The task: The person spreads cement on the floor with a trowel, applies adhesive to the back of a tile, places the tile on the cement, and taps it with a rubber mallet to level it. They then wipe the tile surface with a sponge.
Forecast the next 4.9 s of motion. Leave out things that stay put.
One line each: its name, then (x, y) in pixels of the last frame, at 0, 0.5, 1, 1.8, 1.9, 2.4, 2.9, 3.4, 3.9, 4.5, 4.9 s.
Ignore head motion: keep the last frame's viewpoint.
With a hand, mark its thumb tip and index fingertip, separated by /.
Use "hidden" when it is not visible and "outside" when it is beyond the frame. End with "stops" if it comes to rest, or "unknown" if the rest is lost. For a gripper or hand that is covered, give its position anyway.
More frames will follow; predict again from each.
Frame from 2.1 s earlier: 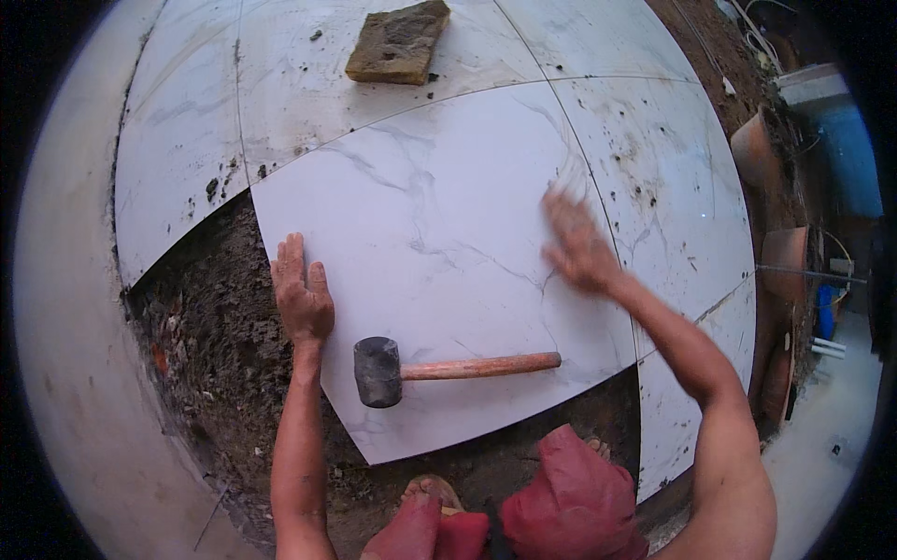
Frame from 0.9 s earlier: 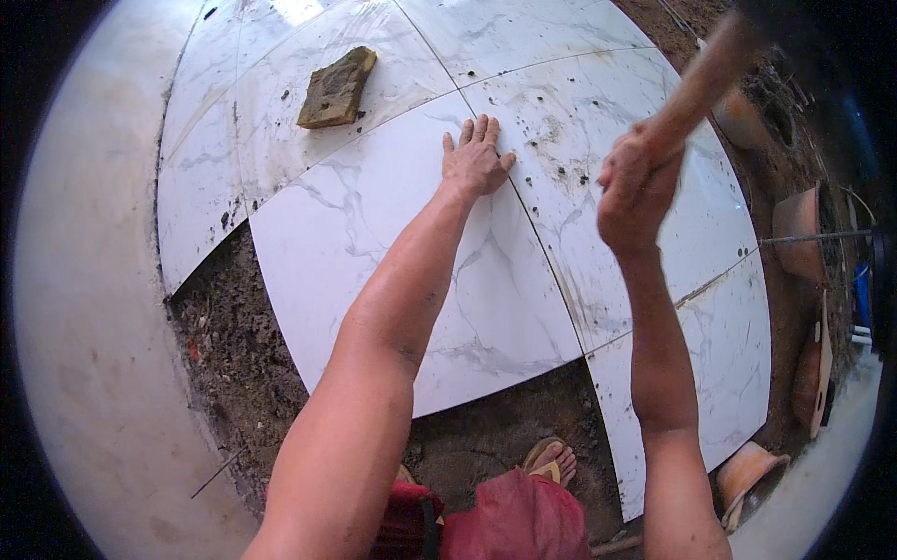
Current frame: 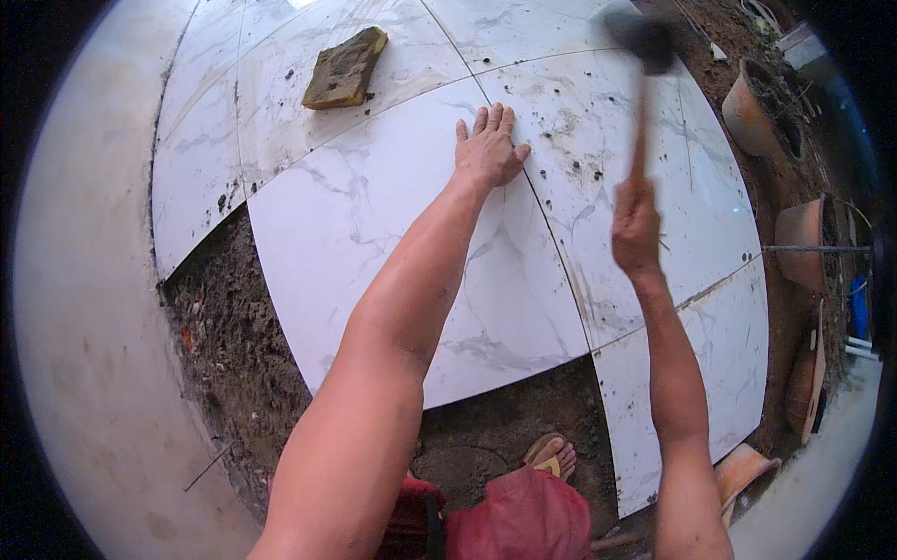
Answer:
black rubber mallet with wooden handle: (643, 109) (750, 146) (784, 268) (638, 147) (410, 58) (195, 188) (200, 227) (231, 277) (281, 307) (184, 315) (292, 367)
right hand: (619, 176)/(630, 182) (676, 208)/(669, 202) (745, 289)/(729, 261) (583, 305)/(568, 244) (449, 321)/(448, 227) (278, 290)/(289, 272) (282, 324)/(287, 302) (279, 329)/(292, 314) (308, 326)/(326, 314) (271, 382)/(288, 362) (343, 408)/(355, 386)

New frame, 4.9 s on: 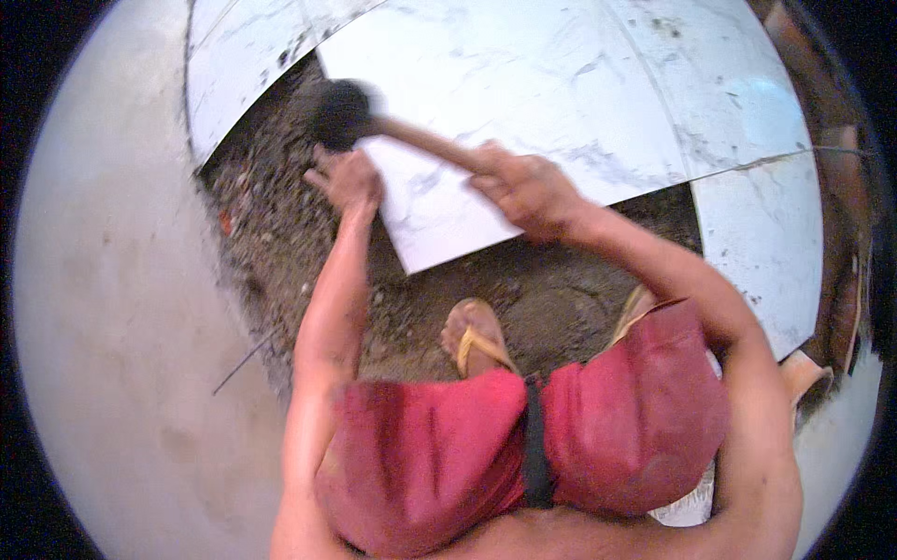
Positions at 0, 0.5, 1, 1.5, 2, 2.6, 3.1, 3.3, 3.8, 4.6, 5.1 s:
black rubber mallet with wooden handle: (404, 133) (369, 39) (534, 144) (557, 160) (643, 103) (765, 179) stops
dirty yellow sponge: outside outside outside outside outside outside outside outside (666, 59) outside outside
right hand: (462, 189)/(472, 170) (477, 148)/(490, 123) (559, 197)/(570, 177) (604, 240)/(613, 221) (669, 168)/(673, 167) (589, 26)/(609, 0) outside outside (651, 99)/(644, 75) outside outside

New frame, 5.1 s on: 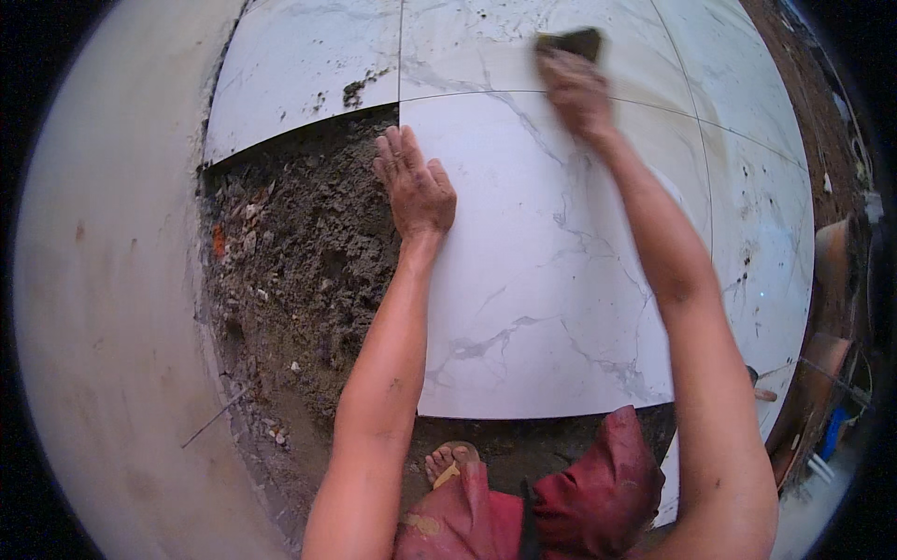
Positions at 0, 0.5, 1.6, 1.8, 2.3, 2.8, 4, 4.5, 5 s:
black rubber mallet with wooden handle: (758, 391) (758, 391) (758, 391) (758, 391) (758, 391) (758, 391) (629, 453) (499, 456) (490, 496)
dirty yellow sponge: (568, 50) (767, 202) (759, 199) (759, 199) (723, 264) (712, 374) (769, 311) stops
left hand: (432, 162)/(401, 129) (445, 129)/(422, 97) (690, 205)/(693, 164) (690, 257)/(702, 216) (640, 399)/(667, 376) (469, 362)/(479, 316) (397, 356)/(405, 273) (401, 349)/(411, 274) (413, 333)/(414, 274)
right hand: (558, 86)/(545, 62) (741, 193)/(753, 178) (731, 188)/(742, 174) (732, 188)/(742, 174) (712, 254)/(722, 237) (684, 384)/(690, 370) (598, 451)/(609, 427) (530, 451)/(535, 422) (514, 467)/(515, 438)

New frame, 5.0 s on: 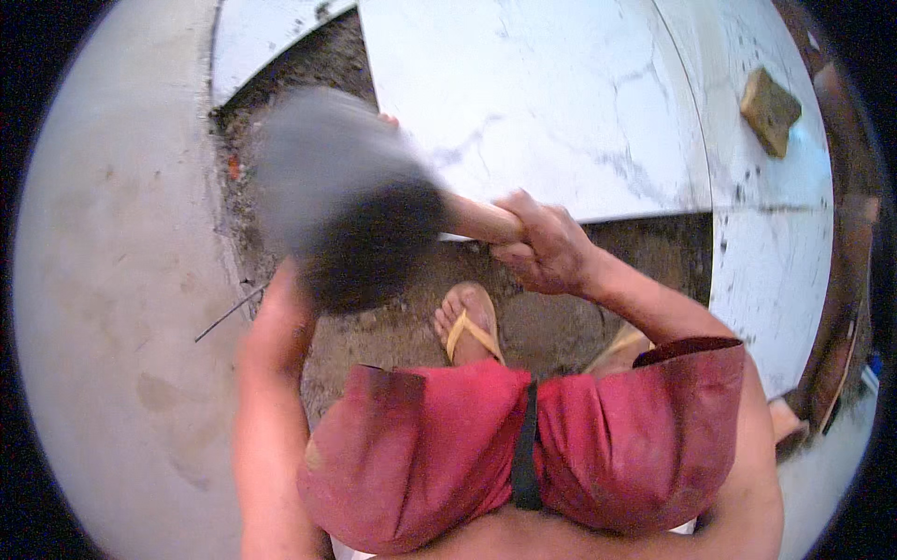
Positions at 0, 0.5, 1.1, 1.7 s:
black rubber mallet with wooden handle: (435, 210) (443, 78) (531, 115) (514, 101)
left hand: (406, 179)/(396, 122) (403, 203)/(390, 114) (426, 14)/outside (397, 84)/(385, 45)
right hand: (499, 246)/(500, 223) (488, 147)/(492, 141) (565, 190)/(566, 192) (534, 167)/(535, 157)

